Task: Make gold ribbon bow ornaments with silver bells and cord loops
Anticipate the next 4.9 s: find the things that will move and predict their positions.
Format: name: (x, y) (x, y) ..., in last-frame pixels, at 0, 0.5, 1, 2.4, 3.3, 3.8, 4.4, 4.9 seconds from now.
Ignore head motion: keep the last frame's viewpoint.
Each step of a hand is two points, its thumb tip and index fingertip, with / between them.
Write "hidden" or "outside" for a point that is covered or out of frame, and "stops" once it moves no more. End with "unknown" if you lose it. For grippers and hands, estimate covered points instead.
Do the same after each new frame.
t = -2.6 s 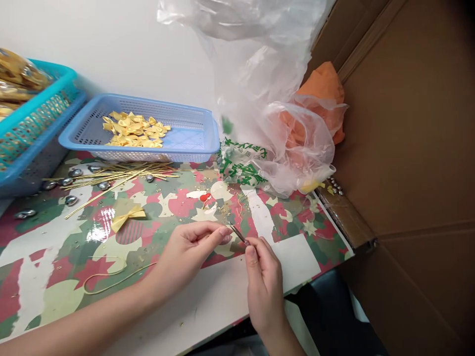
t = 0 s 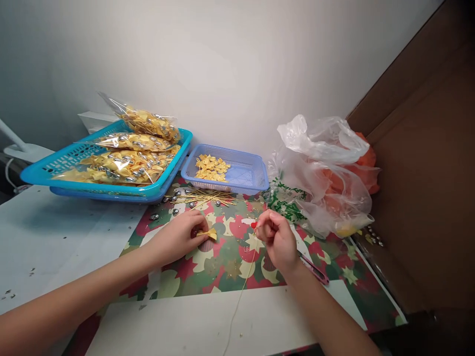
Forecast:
gold ribbon bow: (209, 234) (233, 230) (233, 239) (234, 241) (234, 239) (226, 233) (229, 238) (229, 237)
thin gold cord: (242, 292) (245, 283) (242, 280) (241, 285) (240, 284) (240, 281) stops
left hand: (211, 233)/(205, 238) (237, 233)/(232, 231) (232, 237)/(236, 232) (234, 240)/(237, 236) (234, 237)/(238, 231) (229, 232)/(230, 223) (230, 235)/(234, 229) (230, 235)/(233, 229)
right hand: (268, 214)/(259, 229) (255, 240)/(258, 259) (249, 247)/(256, 261) (245, 248)/(250, 265) (241, 241)/(235, 253) (243, 235)/(241, 247) (241, 241)/(236, 248) (242, 241)/(236, 249)

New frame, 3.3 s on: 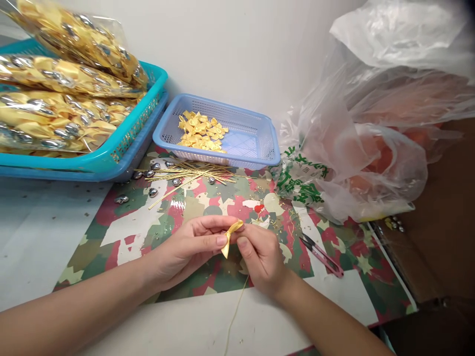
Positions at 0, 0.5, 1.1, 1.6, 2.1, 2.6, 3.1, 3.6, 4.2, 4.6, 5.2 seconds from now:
gold ribbon bow: (231, 236) (219, 228) (224, 235) (224, 233) (223, 234) (224, 235) (227, 233) (228, 236) (234, 235) (233, 254) (222, 243)
thin gold cord: (240, 301) (239, 298) (239, 300) (239, 301) (239, 300) (239, 300) (240, 299) (239, 299) (241, 300) (241, 314) (248, 310)
left hand: (231, 239)/(237, 225) (223, 231)/(226, 213) (225, 235)/(231, 221) (224, 235)/(230, 221) (224, 237)/(230, 222) (227, 235)/(234, 223) (230, 236)/(233, 221) (232, 240)/(237, 226) (239, 240)/(243, 225) (243, 251)/(252, 238) (233, 253)/(246, 230)
right hand: (241, 238)/(232, 252) (243, 230)/(241, 246) (241, 240)/(235, 252) (242, 240)/(235, 252) (242, 241)/(235, 251) (242, 241)/(231, 249) (248, 238)/(241, 254) (245, 238)/(240, 256) (247, 233)/(241, 232) (242, 237)/(234, 248) (232, 228)/(227, 242)

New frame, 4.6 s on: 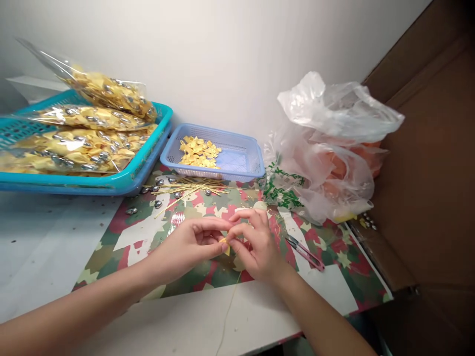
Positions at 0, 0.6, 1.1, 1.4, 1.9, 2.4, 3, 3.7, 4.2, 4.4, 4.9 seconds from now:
gold ribbon bow: (226, 244) (218, 232) (209, 225) (212, 221) (206, 228) (204, 224) stops
thin gold cord: (234, 294) (238, 281) (227, 261) (277, 171) (325, 185) (302, 204) (238, 229) (239, 244) stops
left hand: (235, 242)/(242, 234) (226, 240)/(236, 226) (217, 228)/(226, 215) (204, 233)/(218, 217) (200, 231)/(216, 220) (174, 197)/(178, 203) (216, 180)/(220, 182) (212, 179)/(210, 172) (210, 180)/(207, 171) (211, 183)/(207, 174) (215, 185)/(211, 181)
right hand: (234, 235)/(228, 243) (225, 223)/(222, 233) (206, 217)/(207, 225) unknown

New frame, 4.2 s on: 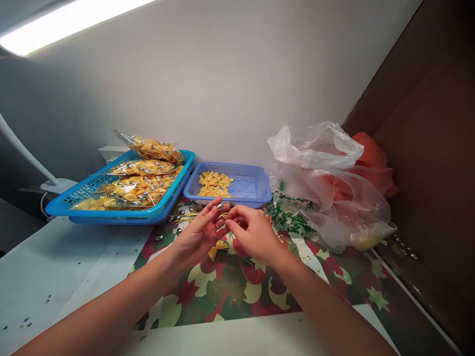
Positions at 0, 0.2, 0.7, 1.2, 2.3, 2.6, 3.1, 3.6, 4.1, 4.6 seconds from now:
gold ribbon bow: (217, 249) (217, 249) (217, 249) (217, 249) (220, 248) (219, 234) (224, 216) stops
thin gold cord: (246, 270) (246, 271) (246, 270) (244, 268) (275, 212) (303, 218) (232, 224) (228, 223) stops
small silver bell: (220, 207) (222, 207) (224, 211) (226, 220) hidden hidden hidden hidden hidden hidden
left hand: (220, 208)/(219, 201) (221, 211)/(219, 203) (224, 212)/(222, 209) (226, 217)/(225, 221) (217, 251)/(212, 253) (219, 236)/(215, 239) (224, 222)/(221, 220) (225, 223)/(217, 225) (224, 225)/(220, 226) (224, 227)/(220, 226)
right hand: (228, 221)/(225, 226) (228, 221)/(226, 227) (227, 221)/(226, 223) (218, 229)/(218, 219) (314, 179)/(304, 177) (404, 152)/(411, 164) (230, 224)/(240, 215) (228, 228)/(240, 226) stops

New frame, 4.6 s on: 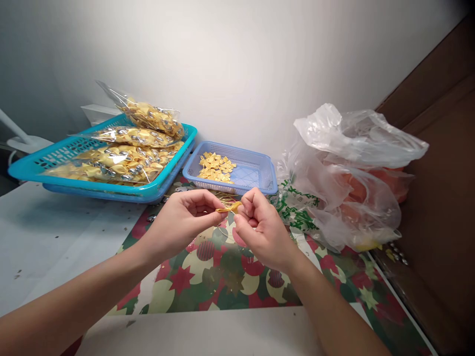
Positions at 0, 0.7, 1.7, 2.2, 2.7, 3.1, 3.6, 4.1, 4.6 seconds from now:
left hand: (229, 216)/(225, 215) (230, 215)/(226, 216) (223, 218)/(224, 217) (228, 212)/(216, 214) (226, 211)/(221, 210) (227, 212)/(224, 213) (224, 216)/(223, 216) (227, 223)/(223, 226) (225, 213)/(223, 216)
right hand: (235, 220)/(249, 218) (235, 220)/(249, 219) (235, 217)/(240, 230) (234, 214)/(241, 219) (232, 219)/(245, 224) (233, 218)/(248, 224) (233, 219)/(245, 230) (237, 224)/(237, 240) (222, 224)/(226, 211)

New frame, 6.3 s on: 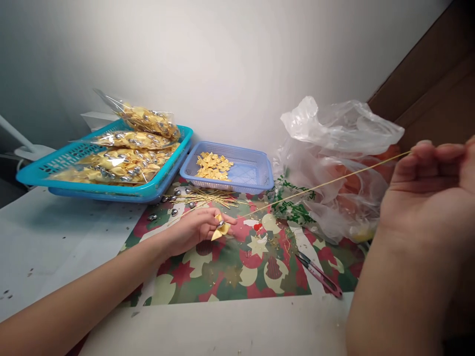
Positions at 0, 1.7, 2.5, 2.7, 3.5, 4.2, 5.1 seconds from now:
gold ribbon bow: (220, 228) hidden hidden hidden (220, 309) stops
thin gold cord: hidden (279, 226) (238, 214) (240, 214) (231, 253) stops
small silver bell: (222, 223) hidden hidden hidden (220, 312) (220, 312) hidden

